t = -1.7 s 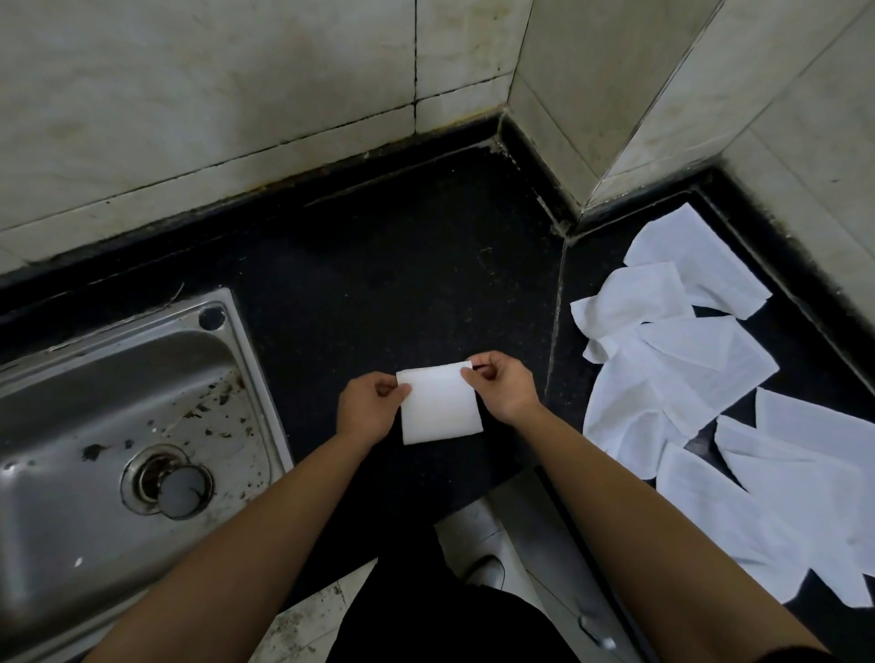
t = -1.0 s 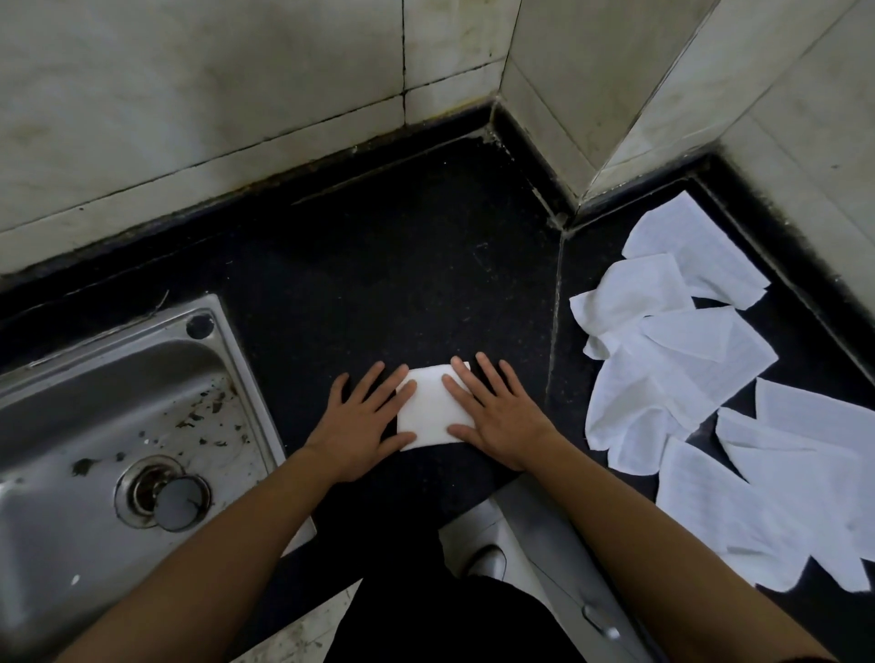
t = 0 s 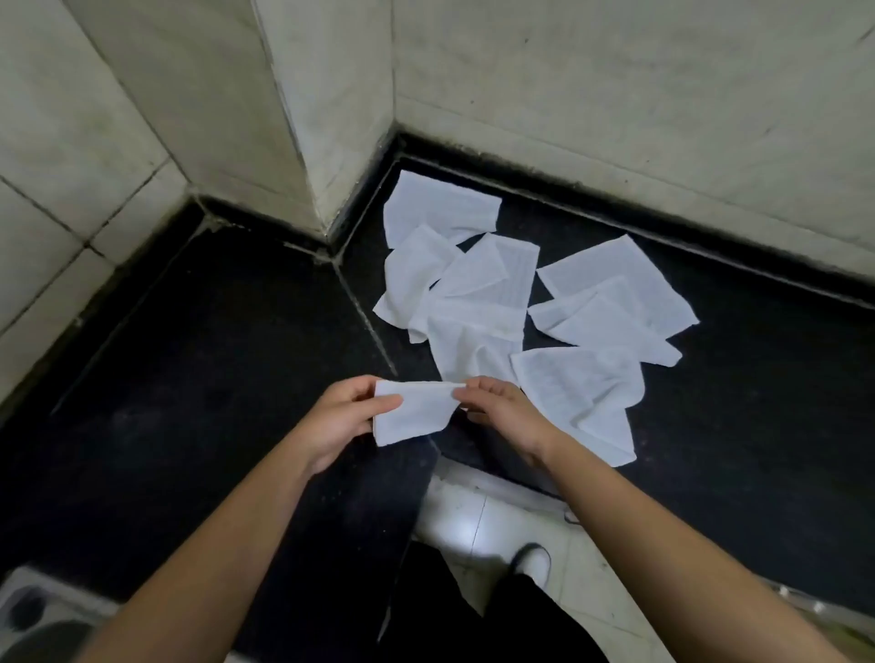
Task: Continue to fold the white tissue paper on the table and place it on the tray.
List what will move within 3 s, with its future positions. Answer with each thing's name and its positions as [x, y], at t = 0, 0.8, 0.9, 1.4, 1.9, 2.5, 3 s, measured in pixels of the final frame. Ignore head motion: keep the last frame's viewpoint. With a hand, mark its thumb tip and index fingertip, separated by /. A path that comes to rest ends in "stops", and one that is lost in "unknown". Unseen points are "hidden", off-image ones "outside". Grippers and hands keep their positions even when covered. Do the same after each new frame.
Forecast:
white tissue cloth: [414, 410] outside outside outside outside outside outside
left hand: [395, 411]/[396, 402] outside outside outside outside outside outside
right hand: [449, 403]/[446, 404] outside outside outside outside outside outside

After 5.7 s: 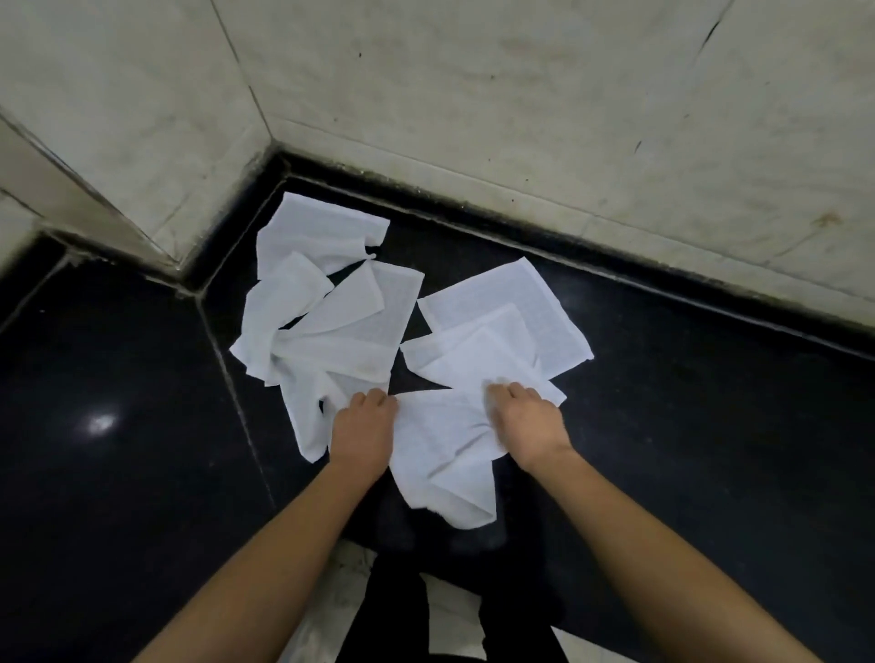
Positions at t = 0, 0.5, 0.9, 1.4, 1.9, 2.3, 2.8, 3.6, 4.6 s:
white tissue cloth: [444, 451] [406, 436] [308, 438] [67, 519] outside outside [149, 523] [143, 484] [144, 493]
left hand: [370, 436]/[384, 420] [338, 407]/[335, 400] [192, 444]/[195, 442] outside outside outside [117, 649]/[114, 648] [45, 520]/[44, 522] [118, 537]/[92, 501]
right hand: [518, 423]/[501, 388] [474, 374]/[483, 369] [372, 362]/[353, 335] [130, 415]/[114, 408] [47, 368]/[42, 370] [103, 407]/[100, 404] [247, 521]/[256, 515] [190, 406]/[190, 403] [176, 489]/[167, 437]

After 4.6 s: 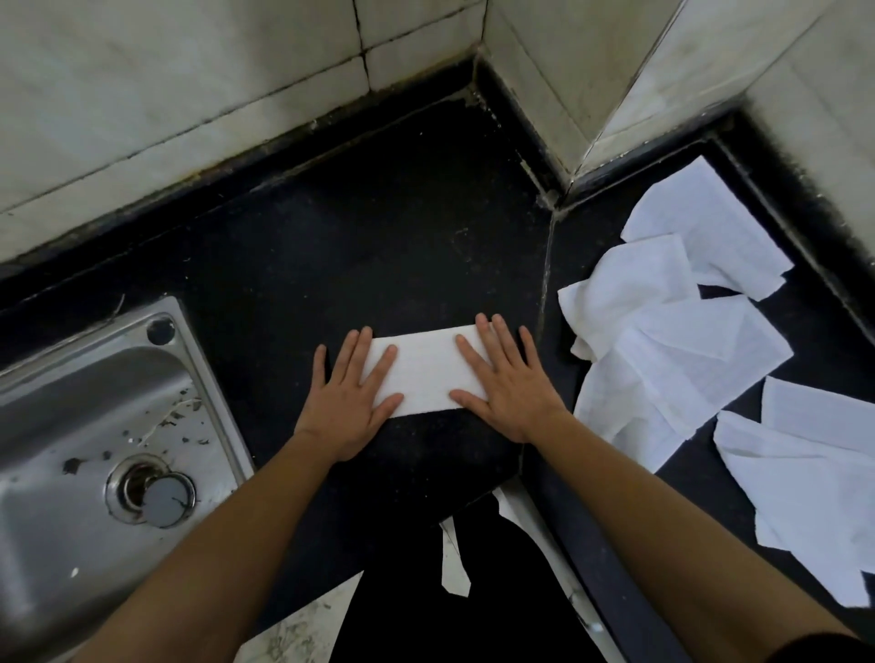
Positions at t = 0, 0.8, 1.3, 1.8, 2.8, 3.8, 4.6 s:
white tissue cloth: [428, 370] [419, 385] [402, 407] [457, 244] [413, 403] [408, 364] [409, 365]
left hand: [395, 392]/[385, 343] [401, 375]/[407, 330] [423, 332]/[444, 317] [408, 224]/[409, 212] [390, 484]/[388, 473] [363, 349]/[353, 344] [388, 391]/[376, 344]
right hand: [456, 389]/[467, 332] [482, 375]/[495, 358] [478, 362]/[480, 359] [514, 240]/[503, 228] [459, 467]/[467, 448] [436, 322]/[441, 310] [435, 374]/[446, 323]

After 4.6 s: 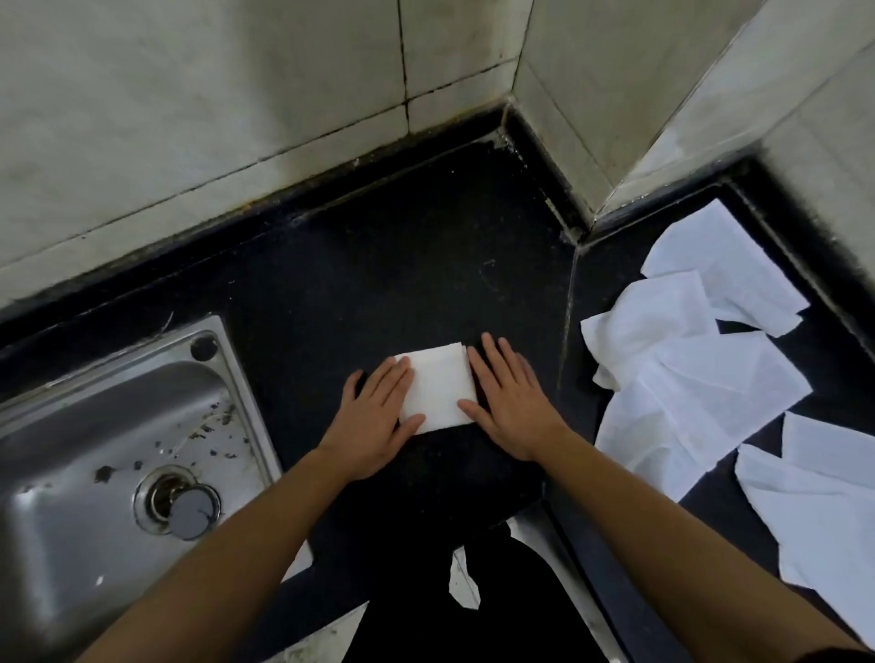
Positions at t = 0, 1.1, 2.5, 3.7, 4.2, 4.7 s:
white tissue cloth: [437, 388] [467, 376] hidden hidden hidden hidden
left hand: [418, 413]/[407, 367] [444, 353]/[445, 345] outside unknown
right hand: [463, 398]/[473, 349] [518, 357]/[520, 353] outside unknown

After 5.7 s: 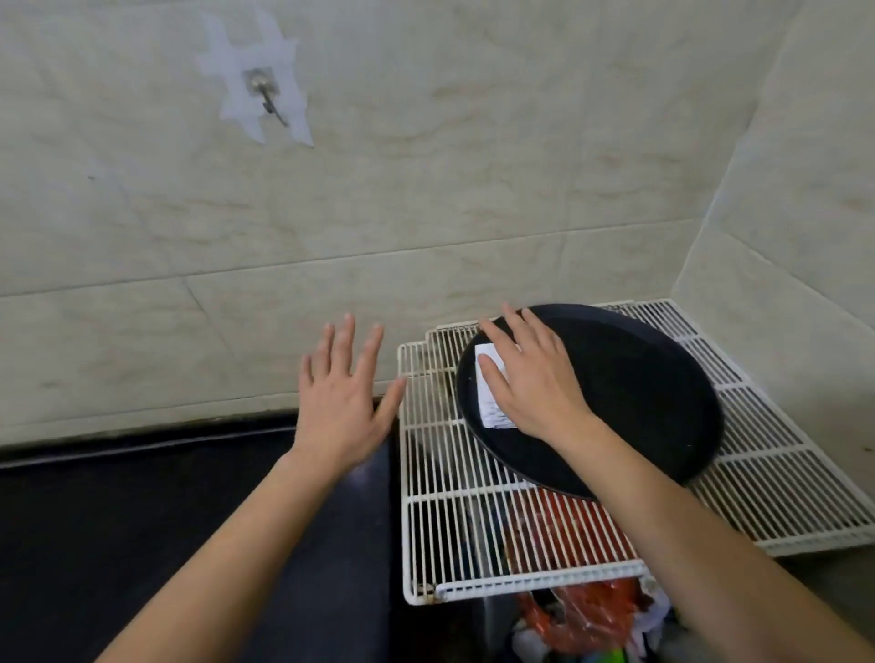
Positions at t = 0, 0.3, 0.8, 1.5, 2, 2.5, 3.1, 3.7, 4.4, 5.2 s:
left hand: [394, 378]/[367, 330] [186, 456]/[147, 406] outside outside outside outside outside outside outside outside
right hand: [480, 355]/[481, 320] [298, 398]/[308, 348] outside outside outside outside outside outside outside outside

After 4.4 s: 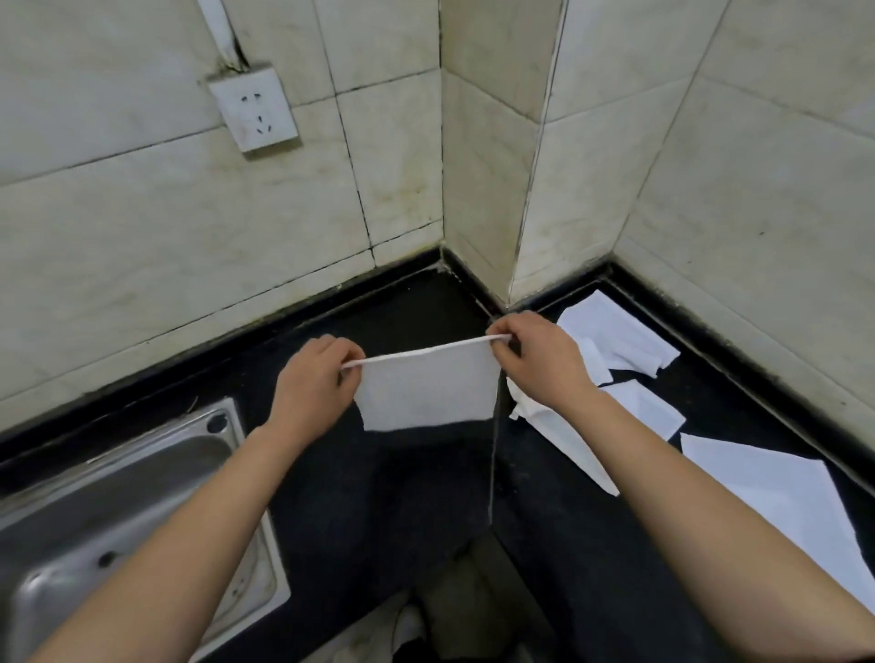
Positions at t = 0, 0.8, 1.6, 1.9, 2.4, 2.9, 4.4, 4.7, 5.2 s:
white tissue cloth: [427, 387] [416, 504] [412, 472] [411, 474] [404, 473] [411, 473] [449, 387] [428, 484] [428, 506]
left hand: [356, 373]/[358, 368] [357, 611]/[363, 604] [340, 455]/[333, 451] [341, 460]/[334, 457] [373, 490]/[368, 449] [388, 464]/[378, 419] [410, 413]/[415, 405] [387, 550]/[397, 542] [394, 572]/[396, 562]
right hand: [497, 341]/[491, 339] [505, 551]/[494, 546] [450, 426]/[454, 425] [449, 429]/[454, 421] [418, 474]/[414, 434] [444, 461]/[468, 429] [475, 420]/[475, 416] [465, 544]/[462, 538] [459, 574]/[467, 560]

